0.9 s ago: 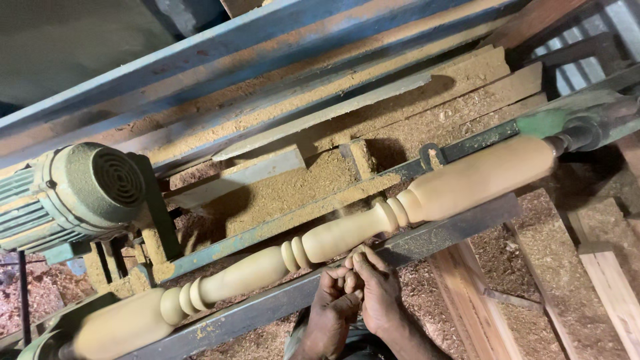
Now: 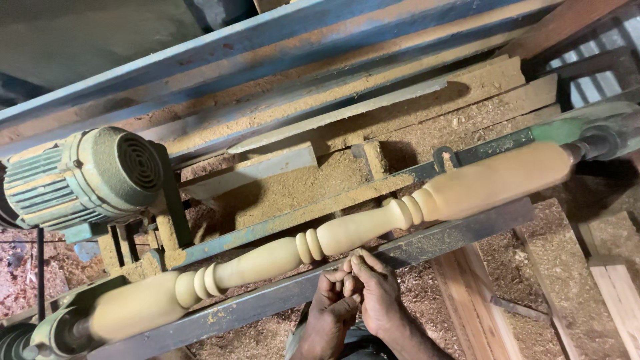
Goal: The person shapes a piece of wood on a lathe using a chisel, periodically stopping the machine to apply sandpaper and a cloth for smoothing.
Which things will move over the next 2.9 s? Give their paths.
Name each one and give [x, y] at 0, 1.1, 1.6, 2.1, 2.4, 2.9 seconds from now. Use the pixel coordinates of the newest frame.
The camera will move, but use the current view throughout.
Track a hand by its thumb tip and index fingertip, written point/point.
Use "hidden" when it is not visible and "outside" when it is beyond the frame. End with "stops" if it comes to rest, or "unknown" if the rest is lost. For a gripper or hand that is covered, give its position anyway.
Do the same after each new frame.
small folded piece of sandpaper: [350, 265] [342, 268] [337, 265] [347, 276] [348, 249] [349, 234]
left hand: [356, 298]/[349, 276] [348, 300]/[341, 281] [341, 311]/[334, 286] [351, 310]/[335, 288] [362, 272]/[347, 257] [366, 253]/[348, 241]
right hand: [356, 257]/[349, 268] [348, 260]/[342, 271] [338, 273]/[329, 264] [375, 282]/[360, 258] [358, 242]/[347, 236] [360, 214]/[347, 220]

